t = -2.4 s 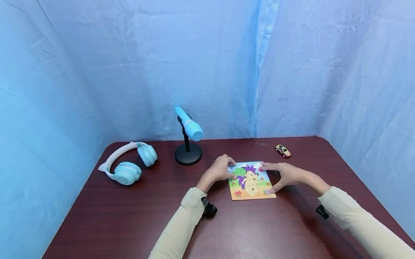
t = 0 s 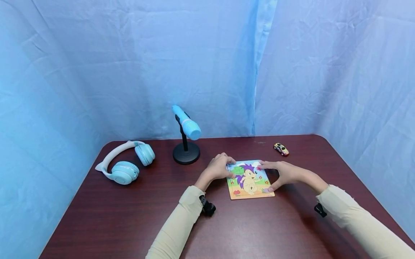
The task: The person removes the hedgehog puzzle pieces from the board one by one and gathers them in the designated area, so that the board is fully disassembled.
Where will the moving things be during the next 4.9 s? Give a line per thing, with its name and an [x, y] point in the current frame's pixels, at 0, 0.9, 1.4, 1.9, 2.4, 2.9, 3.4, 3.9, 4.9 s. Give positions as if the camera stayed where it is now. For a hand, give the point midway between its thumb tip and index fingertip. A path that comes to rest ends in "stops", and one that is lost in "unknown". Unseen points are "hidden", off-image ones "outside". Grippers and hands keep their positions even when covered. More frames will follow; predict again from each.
blue and green corner puzzle piece: [236, 170] [236, 169] [237, 169] [236, 168] [236, 169] [234, 168] [214, 169] [185, 176] [178, 176]
left hand: [239, 169] [241, 169] [242, 169] [242, 171] [242, 172] [238, 169] [218, 167] [190, 174] [182, 174]

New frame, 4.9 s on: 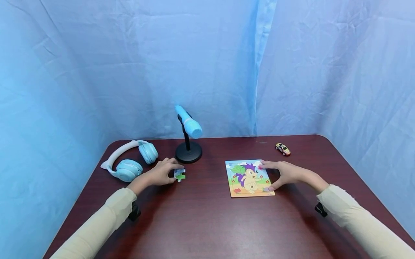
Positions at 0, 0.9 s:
left hand: [184, 173] [201, 166]

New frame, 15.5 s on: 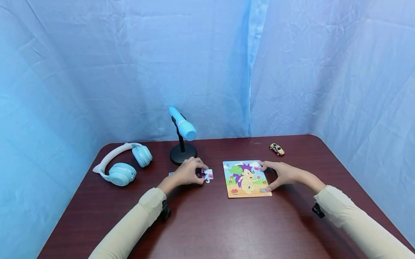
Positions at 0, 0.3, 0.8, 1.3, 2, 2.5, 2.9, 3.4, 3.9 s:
left hand: [210, 174] [210, 174] [210, 174] [215, 171] [239, 179] [241, 179] stops

